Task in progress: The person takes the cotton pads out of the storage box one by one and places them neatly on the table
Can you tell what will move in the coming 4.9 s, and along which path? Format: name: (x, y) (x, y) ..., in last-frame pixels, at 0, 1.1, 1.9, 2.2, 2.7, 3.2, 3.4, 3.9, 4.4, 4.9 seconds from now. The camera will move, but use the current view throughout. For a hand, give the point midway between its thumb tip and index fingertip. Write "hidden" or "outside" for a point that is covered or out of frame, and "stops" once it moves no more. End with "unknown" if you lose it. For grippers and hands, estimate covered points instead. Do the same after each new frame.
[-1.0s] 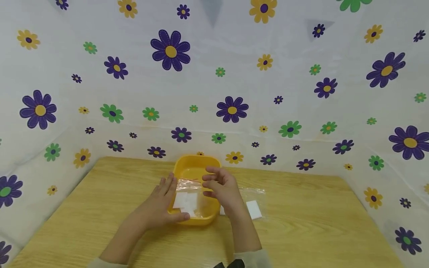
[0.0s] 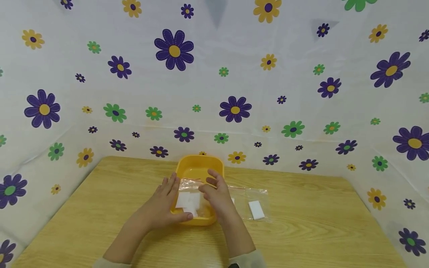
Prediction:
clear zip bag with white cotton pad: (193, 199) (193, 199) (189, 197) (189, 196) (194, 195) (199, 194) (201, 193) (205, 191) (207, 191) (212, 193)
right hand: (197, 175) (198, 175) (185, 184) (186, 185) (196, 181) (205, 176) (208, 174) (204, 177) (205, 177) (209, 179)

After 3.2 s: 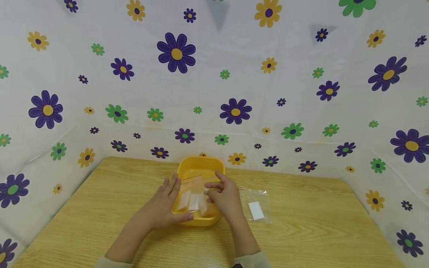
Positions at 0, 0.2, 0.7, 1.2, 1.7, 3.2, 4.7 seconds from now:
clear zip bag with white cotton pad: (200, 195) (201, 194) (205, 192) (208, 192) (212, 194) (251, 185) (269, 190)
right hand: (205, 177) (208, 175) (204, 178) (206, 177) (210, 180) (248, 173) (264, 176)

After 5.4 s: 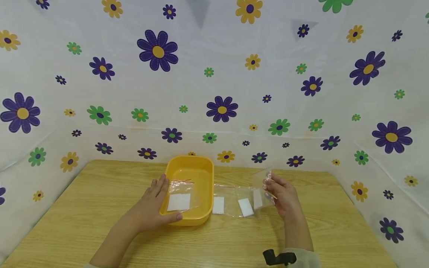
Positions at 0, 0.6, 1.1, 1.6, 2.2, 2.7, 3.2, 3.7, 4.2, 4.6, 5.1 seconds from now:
clear zip bag with white cotton pad: (262, 190) (266, 193) (268, 196) (269, 197) (272, 199) (272, 201) (273, 203) stops
right hand: (257, 174) (260, 177) (262, 180) (264, 182) (267, 183) (270, 186) (273, 189) (273, 191) (265, 183) (251, 177) (229, 175)

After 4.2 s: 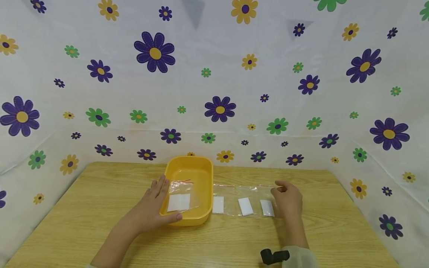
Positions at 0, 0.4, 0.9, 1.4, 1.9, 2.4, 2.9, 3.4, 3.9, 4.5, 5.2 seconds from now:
right hand: (264, 182) (250, 176) (228, 174) (208, 176) (199, 178) (189, 177) (183, 178) (182, 178) (183, 178) (175, 184) (174, 183)

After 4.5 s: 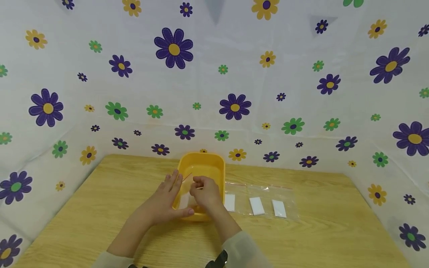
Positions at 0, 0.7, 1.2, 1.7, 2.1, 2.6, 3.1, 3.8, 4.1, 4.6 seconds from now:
clear zip bag with white cotton pad: (189, 191) (189, 190) (189, 188) (192, 185) (198, 185) (206, 185) (213, 186) (222, 187) (227, 188) (237, 186)
right hand: (187, 180) (187, 179) (188, 174) (193, 173) (199, 172) (206, 173) (214, 175) (223, 176) (228, 178) (239, 177)

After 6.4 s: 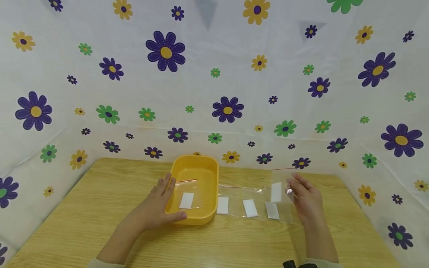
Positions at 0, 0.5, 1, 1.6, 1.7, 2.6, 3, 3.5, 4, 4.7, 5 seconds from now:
clear zip bag with white cotton pad: (282, 186) (292, 189) (297, 193) (299, 199) (300, 200) (302, 205) (302, 206) stops
right hand: (278, 173) (287, 175) (292, 178) (294, 183) (294, 184) (296, 190) (298, 193) (299, 192) (300, 191) (295, 187) (289, 183)

